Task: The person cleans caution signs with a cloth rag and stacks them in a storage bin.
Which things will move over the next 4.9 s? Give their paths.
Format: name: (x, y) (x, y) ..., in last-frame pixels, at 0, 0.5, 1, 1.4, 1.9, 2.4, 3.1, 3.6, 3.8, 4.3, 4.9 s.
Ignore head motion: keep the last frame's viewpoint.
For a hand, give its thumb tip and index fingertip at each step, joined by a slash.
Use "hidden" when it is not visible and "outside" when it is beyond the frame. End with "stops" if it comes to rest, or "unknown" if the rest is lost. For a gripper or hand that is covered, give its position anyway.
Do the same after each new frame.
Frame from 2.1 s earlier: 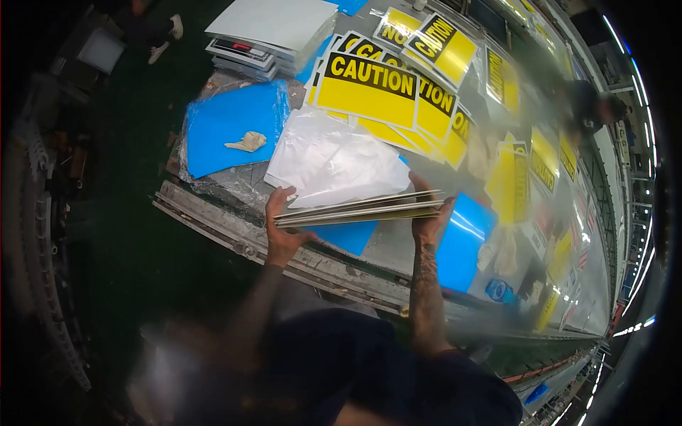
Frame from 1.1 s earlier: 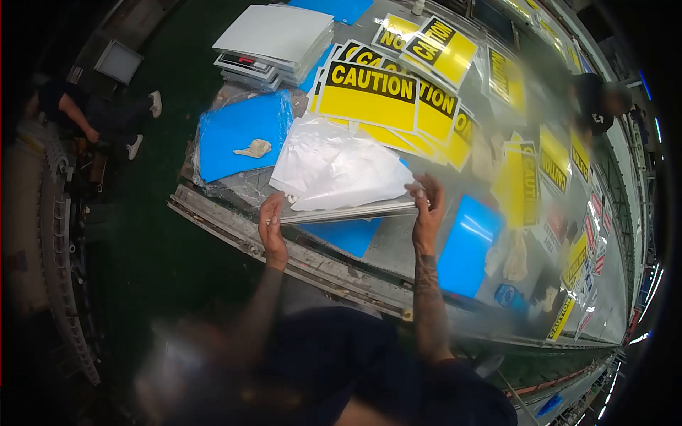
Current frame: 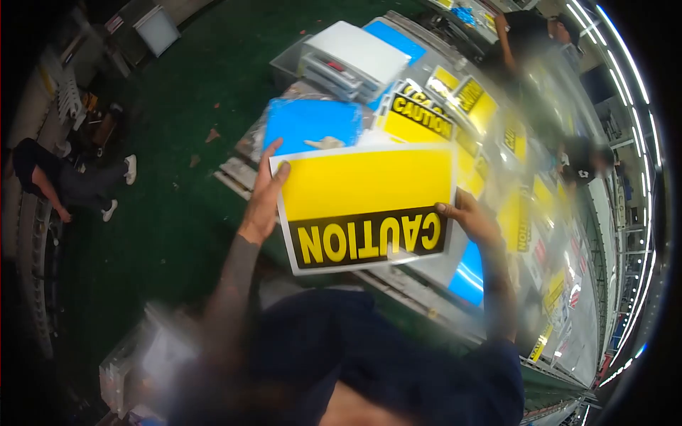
squared stack of yellow caution signs: (365, 208) (210, 216) (164, 99) (219, 33) (302, 47) (310, 65) (309, 68) (309, 68) (309, 68) (309, 68) hidden
left hand: (286, 163)/(289, 144) (159, 189)/(163, 182) (128, 90)/(133, 85) (159, 112)/(160, 109) (223, 84)/(220, 90) (240, 77)/(235, 78) (230, 83)/(230, 85) (178, 76)/(177, 82) (179, 105)/(179, 110) (195, 197)/(205, 199) unknown
right hand: (436, 207)/(431, 195) (227, 193)/(234, 195) (164, 76)/(168, 77) (218, 17)/(224, 17) (302, 41)/(303, 41) (311, 58)/(313, 57) (269, 100)/(275, 100) (185, 175)/(185, 176) (177, 198)/(180, 199) (162, 291)/(166, 290) (259, 335)/(264, 334)

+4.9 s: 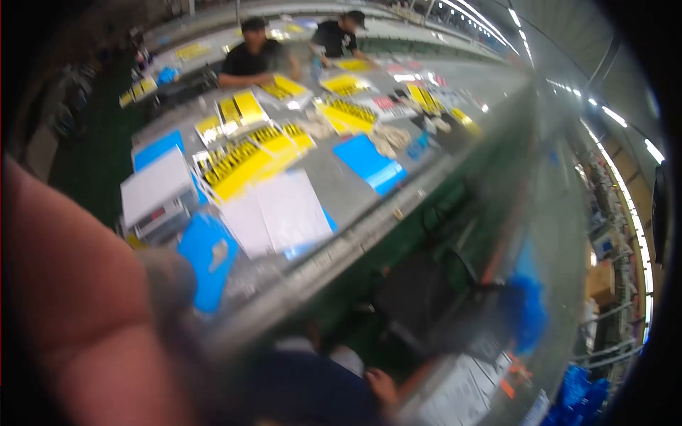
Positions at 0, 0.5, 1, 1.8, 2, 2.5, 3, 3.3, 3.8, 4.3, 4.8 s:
thin batch of yellow caution signs: (241, 111) (241, 111) (241, 111) (239, 105) (239, 107) (240, 101) (242, 95) (243, 93) (243, 94) (241, 97) (247, 71)
right hand: (368, 373)/(369, 369) (388, 261)/(387, 256) (365, 167)/(361, 161) (318, 157)/(322, 147) stops

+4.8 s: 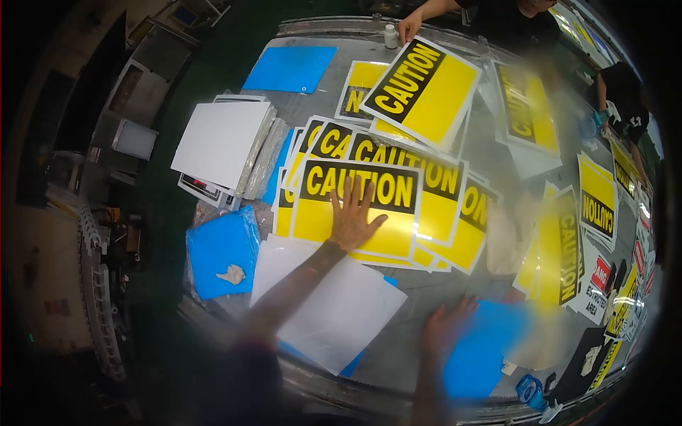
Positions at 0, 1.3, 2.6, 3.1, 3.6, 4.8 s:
loose pile of yellow caution signs: (368, 202) (378, 199) (375, 205) (370, 208) (381, 218) (376, 227)
left hand: (384, 216)/(370, 182) (345, 128)/(336, 118) (317, 130)/(322, 122) (321, 134)/(307, 126) (348, 141)/(334, 128) (319, 180)/(304, 163)

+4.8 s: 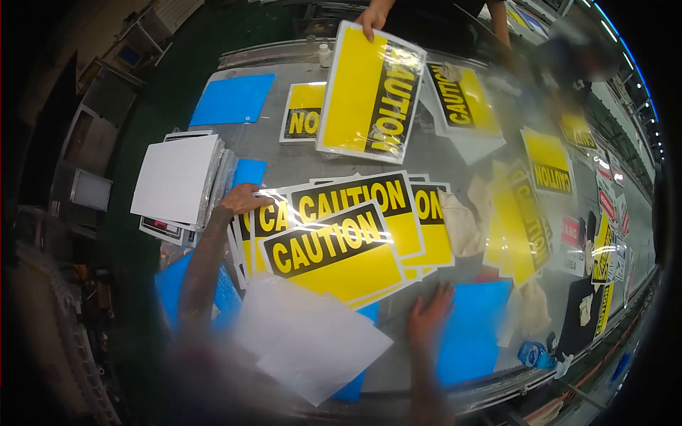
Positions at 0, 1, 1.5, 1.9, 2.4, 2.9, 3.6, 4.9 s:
loose pile of yellow caution signs: (336, 240) (350, 282) (330, 381) (305, 389) (303, 361) (294, 367) (291, 367) (492, 348)
left hand: (273, 203)/(257, 189) (236, 253)/(223, 245) (256, 395)/(257, 388) (249, 411)/(224, 385) (193, 387)/(191, 356) (213, 357)/(235, 351) (206, 363)/(222, 347) (389, 403)/(348, 326)
right hand: (421, 299)/(442, 285) (416, 293)/(473, 256) (410, 348)/(409, 337) (404, 348)/(405, 344) (386, 349)/(385, 339) (380, 348)/(363, 330) (371, 340)/(363, 329) (511, 385)/(516, 376)

